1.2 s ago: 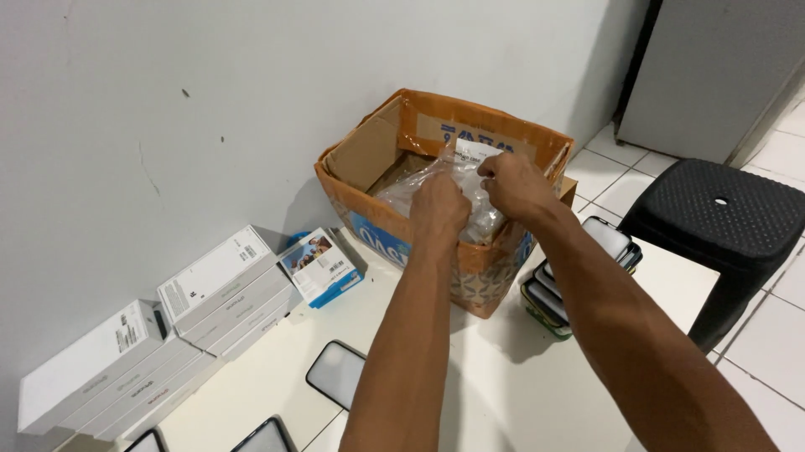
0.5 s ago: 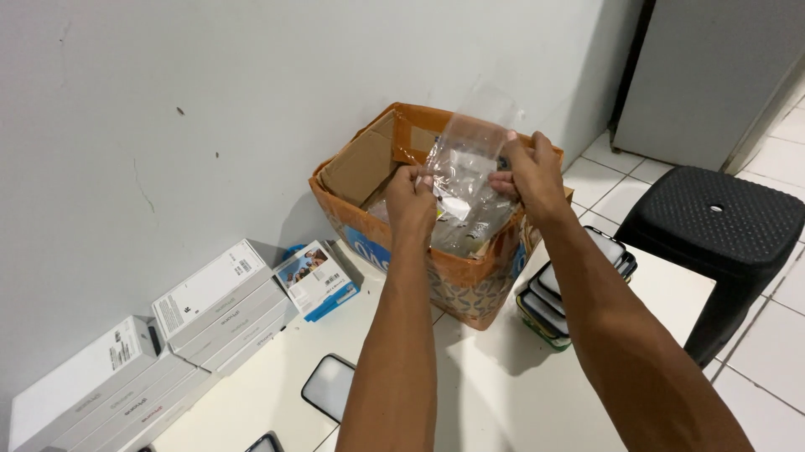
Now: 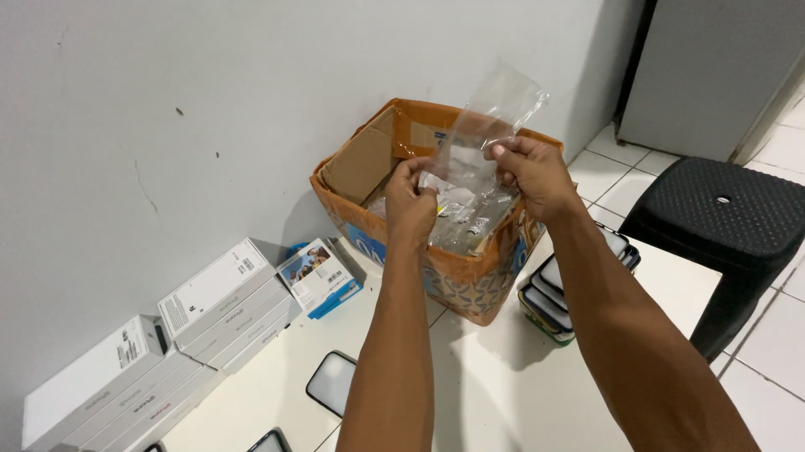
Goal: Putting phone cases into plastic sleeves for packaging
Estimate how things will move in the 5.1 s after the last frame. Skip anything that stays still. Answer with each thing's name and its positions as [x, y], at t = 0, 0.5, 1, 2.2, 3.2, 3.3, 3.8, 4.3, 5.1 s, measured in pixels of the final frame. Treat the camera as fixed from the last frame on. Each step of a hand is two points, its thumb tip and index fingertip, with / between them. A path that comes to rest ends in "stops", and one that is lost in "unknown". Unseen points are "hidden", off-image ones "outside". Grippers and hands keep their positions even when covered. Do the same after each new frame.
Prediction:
clear plastic sleeve: [482, 136] [446, 162] [323, 226] [256, 448] outside outside outside outside outside
black-rimmed translucent phone case: [336, 384] [336, 384] [336, 384] [336, 384] [336, 384] [336, 384] [336, 384] [332, 397] [290, 441]
left hand: [434, 193]/[432, 159] [407, 167]/[422, 174] [317, 253]/[317, 245] outside outside outside outside outside outside
right hand: [493, 147]/[492, 145] [462, 161]/[464, 164] [390, 204]/[378, 207] [298, 429]/[307, 408] [331, 378]/[332, 374] [338, 372]/[337, 367] [326, 395]/[323, 391] [325, 400]/[323, 397] [323, 420]/[330, 409]

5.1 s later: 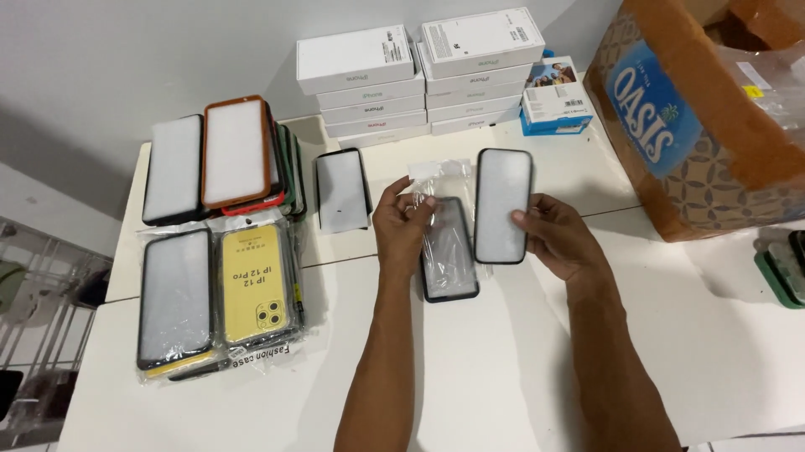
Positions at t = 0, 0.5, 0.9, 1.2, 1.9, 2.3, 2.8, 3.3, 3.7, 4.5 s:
clear plastic sleeve: [444, 222] [446, 217] [438, 206] [440, 207] [437, 200] [443, 216] [424, 216] [419, 205] [404, 196] [435, 213]
black-rimmed translucent phone case: [502, 206] [461, 227] [518, 194] [510, 209] [524, 206] stops
dark-rimmed translucent phone case: [448, 250] [448, 250] [448, 250] [448, 250] [448, 250] [448, 250] [448, 250] [448, 250] [443, 250] [427, 316]
left hand: [430, 203]/[412, 181] [431, 201]/[418, 180] [422, 189]/[415, 180] [418, 184]/[417, 185] [411, 181]/[421, 175] [417, 177]/[417, 178] [388, 176]/[391, 175] [375, 180]/[375, 179] [358, 176]/[356, 177] [403, 176]/[395, 180]
right hand: [514, 212]/[517, 209] [474, 236]/[478, 224] [536, 199]/[535, 190] [526, 203]/[532, 198] [478, 233]/[473, 206] [493, 215]/[487, 223] [486, 230]/[469, 211] [475, 224]/[465, 221] [422, 285]/[457, 232] [484, 238]/[485, 212]

